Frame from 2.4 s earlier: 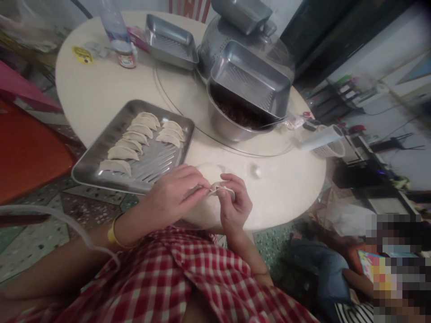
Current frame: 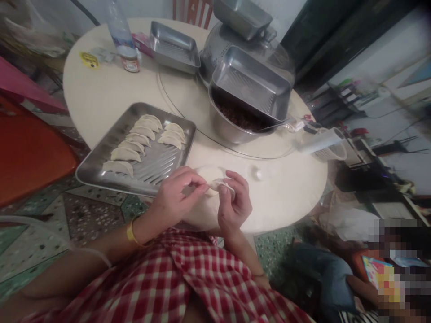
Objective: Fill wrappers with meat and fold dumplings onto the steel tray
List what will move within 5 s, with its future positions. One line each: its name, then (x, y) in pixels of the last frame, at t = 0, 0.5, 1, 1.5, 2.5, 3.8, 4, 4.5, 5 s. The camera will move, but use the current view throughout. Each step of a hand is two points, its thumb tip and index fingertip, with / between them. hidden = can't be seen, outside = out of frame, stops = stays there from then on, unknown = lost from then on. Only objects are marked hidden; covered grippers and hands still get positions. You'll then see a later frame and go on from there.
pleated dumpling: (216, 185) (211, 185) (209, 187) (207, 189) (217, 188) stops
left hand: (204, 185)/(203, 189) (209, 184)/(212, 183) (208, 184)/(211, 183) (210, 192)/(217, 177) (213, 191)/(214, 188) (215, 191)/(213, 189) (215, 186)/(211, 185) (217, 191)/(216, 190) (217, 188)/(221, 185)
right hand: (223, 187)/(223, 183) (225, 191)/(216, 184) (223, 193)/(213, 183) (221, 192)/(215, 174) (231, 186)/(228, 185) (224, 192)/(224, 184) (231, 189)/(231, 183) (230, 190)/(228, 190) (228, 195)/(228, 192)

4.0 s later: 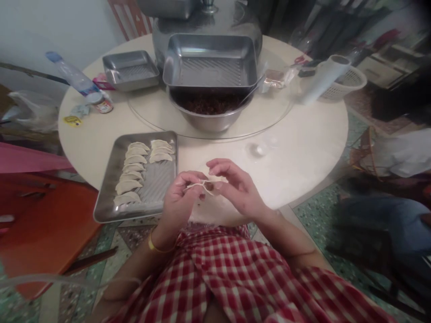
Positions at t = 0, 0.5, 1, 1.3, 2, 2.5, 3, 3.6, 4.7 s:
pleated dumpling: (205, 185) (205, 189) (205, 187) (205, 186) (210, 188) (211, 189) (210, 187) (218, 186) (219, 188)
left hand: (202, 186)/(197, 186) (206, 190)/(205, 189) (206, 186)/(208, 182) (207, 185)/(208, 185) (206, 189)/(208, 187) (212, 190)/(212, 188) (213, 186)/(215, 186) (213, 184)/(214, 183) (216, 188)/(223, 184)
right hand: (214, 185)/(211, 178) (214, 185)/(211, 187) (213, 191)/(211, 189) (219, 186)/(215, 185) (223, 189)/(220, 188) (224, 187)/(218, 188) (222, 191)/(219, 189) (230, 193)/(228, 183) (226, 191)/(217, 181)

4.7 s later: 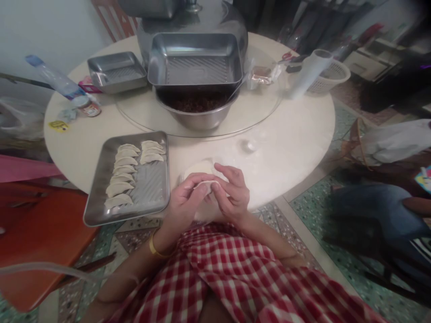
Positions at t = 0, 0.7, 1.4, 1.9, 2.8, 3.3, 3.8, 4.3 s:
pleated dumpling: (207, 184) (200, 184) (161, 177) (156, 164) (155, 165) (157, 162) (155, 165) (155, 165)
left hand: (205, 184)/(211, 180) (201, 188)/(197, 164) (152, 176)/(159, 168) (151, 161)/(158, 160) (144, 168)/(147, 169) (152, 167)/(149, 163) (146, 168)/(145, 171) (146, 166)/(146, 168)
right hand: (214, 186)/(204, 177) (208, 181)/(198, 170) (174, 180)/(167, 168) (165, 156)/(165, 157) (159, 163)/(165, 162) stops

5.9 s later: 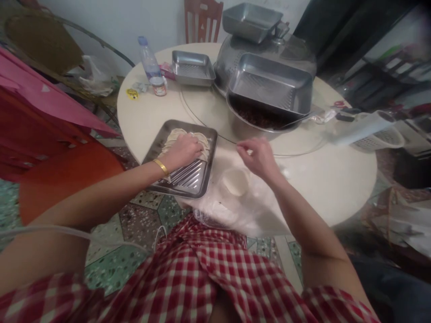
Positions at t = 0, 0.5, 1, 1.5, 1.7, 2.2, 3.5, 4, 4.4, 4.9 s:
left hand: (202, 151)/(199, 152) (206, 155)/(204, 156) (190, 147)/(188, 147) (187, 153)/(183, 155) (187, 153)/(183, 153) (188, 151)/(184, 153) (199, 152)/(197, 152) (201, 157)/(201, 155) (203, 159)/(201, 159) (203, 162)/(201, 163)
right hand: (239, 146)/(236, 149) (280, 165)/(274, 166) (283, 167)/(277, 166) stops

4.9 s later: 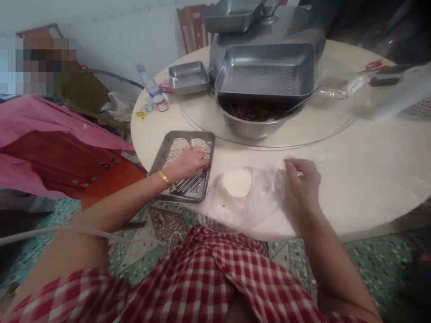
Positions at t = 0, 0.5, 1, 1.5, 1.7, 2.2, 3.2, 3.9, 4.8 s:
round dumpling wrapper: (237, 183) (237, 183) (237, 183) (237, 183) (237, 183) (241, 181) (237, 163) (241, 190) (239, 175)
left hand: (204, 166)/(203, 167) (187, 150)/(186, 149) (189, 160)/(187, 162) (187, 162)/(185, 162) (214, 178)/(213, 177) (237, 194)/(234, 195) (225, 167)/(245, 173) (230, 177)/(245, 172) (225, 167)/(250, 170)
right hand: (289, 164)/(283, 163) (290, 164)/(284, 163) (290, 164)/(284, 162) (292, 162)/(288, 161) (267, 179)/(266, 179) (246, 194)/(243, 192) (240, 158)/(241, 163) (333, 105)/(338, 104) unknown

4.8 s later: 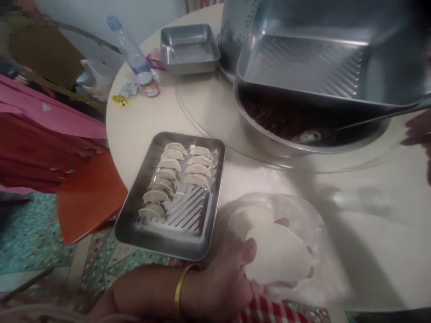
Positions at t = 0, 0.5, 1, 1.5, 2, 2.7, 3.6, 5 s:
round dumpling wrapper: (277, 254) (261, 239) (258, 227) (257, 230) (263, 247) (265, 276) (252, 235) (259, 275)
long metal spoon: (370, 121) (368, 124) (356, 108) (284, 118) (303, 123) (294, 126) (352, 102) (325, 292)
scoop of meat filling: hidden hidden hidden hidden hidden hidden (292, 104) (255, 273)
left hand: (254, 240)/(284, 224) (251, 219)/(269, 208) (245, 212)/(257, 195) (247, 217)/(255, 198) (244, 228)/(276, 219) (247, 261)/(283, 233) (233, 220)/(256, 201) (258, 260)/(261, 274)

